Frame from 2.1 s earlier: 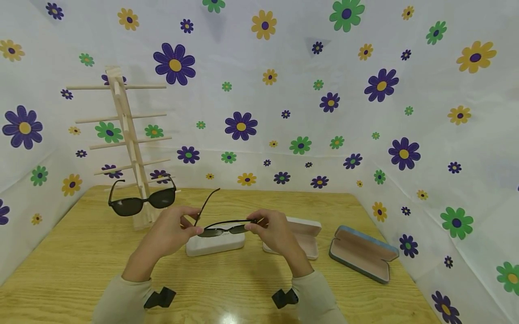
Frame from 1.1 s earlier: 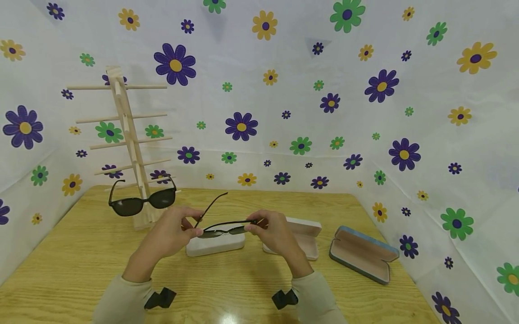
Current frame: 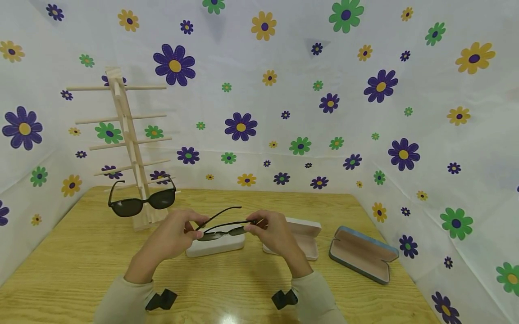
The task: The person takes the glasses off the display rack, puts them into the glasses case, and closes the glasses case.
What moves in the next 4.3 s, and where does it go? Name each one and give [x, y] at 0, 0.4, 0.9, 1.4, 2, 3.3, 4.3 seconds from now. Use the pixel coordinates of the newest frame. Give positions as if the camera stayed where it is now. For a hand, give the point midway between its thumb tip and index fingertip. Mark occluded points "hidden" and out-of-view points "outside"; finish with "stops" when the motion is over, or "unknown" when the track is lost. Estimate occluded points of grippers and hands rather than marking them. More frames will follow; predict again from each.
black sunglasses: [225, 232] [226, 233] [226, 233] [226, 233] [225, 233] [232, 227] [267, 229]
left hand: [209, 225] [210, 226] [210, 227] [210, 228] [211, 229] [216, 216] [246, 221]
right hand: [248, 223] [247, 223] [247, 223] [247, 223] [246, 224] [256, 218] [289, 220]

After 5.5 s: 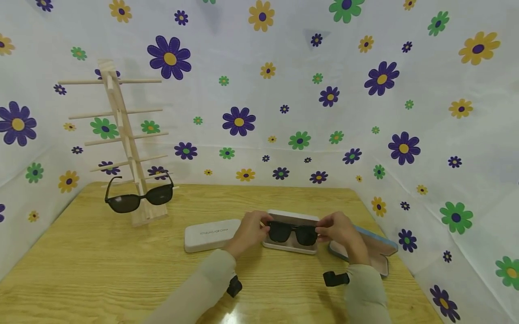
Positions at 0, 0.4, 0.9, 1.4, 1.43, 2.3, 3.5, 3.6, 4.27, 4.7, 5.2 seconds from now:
left hand: [272, 222] [272, 225] [270, 226] [271, 226] [270, 226] [267, 210] [268, 224] [268, 226] [261, 221] [225, 200] [167, 188]
right hand: [316, 228] [316, 230] [314, 232] [311, 233] [311, 233] [313, 218] [311, 230] [311, 232] [304, 220] [268, 203] [226, 189]

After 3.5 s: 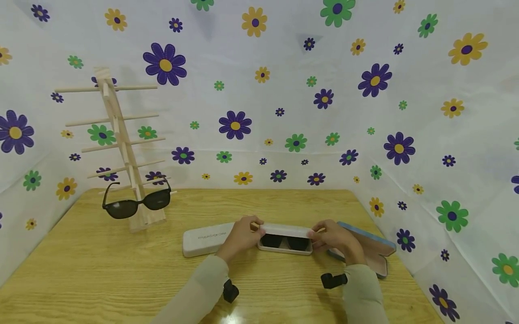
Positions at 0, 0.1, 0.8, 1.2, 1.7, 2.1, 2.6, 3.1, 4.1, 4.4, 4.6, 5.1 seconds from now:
black sunglasses: [139, 203] [139, 203] [139, 203] [139, 203] [139, 203] [139, 203] [139, 203] [139, 203] [155, 215] [162, 219] [173, 221] [202, 224]
left hand: [266, 227] [266, 229] [259, 224] [222, 203] [164, 193] [122, 186] [114, 192] [113, 199] [130, 203] [138, 207] [150, 209] [182, 213]
right hand: [309, 232] [310, 234] [302, 222] [265, 206] [223, 193] [195, 193] [176, 194] [175, 195] [188, 199] [196, 203] [204, 204] [230, 206]

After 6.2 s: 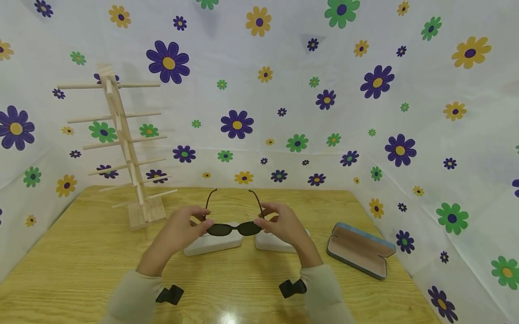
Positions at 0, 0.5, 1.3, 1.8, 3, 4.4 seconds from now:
right hand: [259, 210] [259, 214] [256, 217] [254, 221] stops

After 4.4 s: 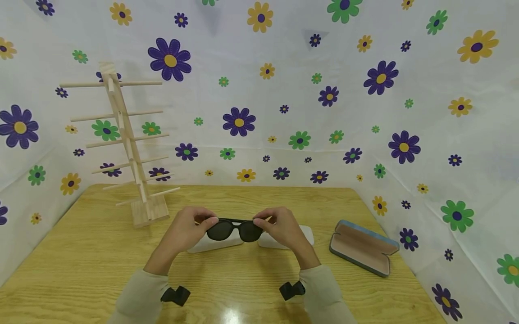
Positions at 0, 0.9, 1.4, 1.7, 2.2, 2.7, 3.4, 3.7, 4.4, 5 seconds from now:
black sunglasses: [236, 229] [244, 227] [270, 225] [292, 224] [328, 232] [356, 240] [363, 249] [362, 252] stops
left hand: [220, 218] [227, 217] [250, 216] [270, 214] [304, 221] [331, 227] [337, 232] [338, 235] [341, 240] [343, 243]
right hand: [256, 219] [264, 217] [291, 214] [313, 215] [351, 228] [385, 241] [389, 254] [388, 256] [384, 258] [383, 257]

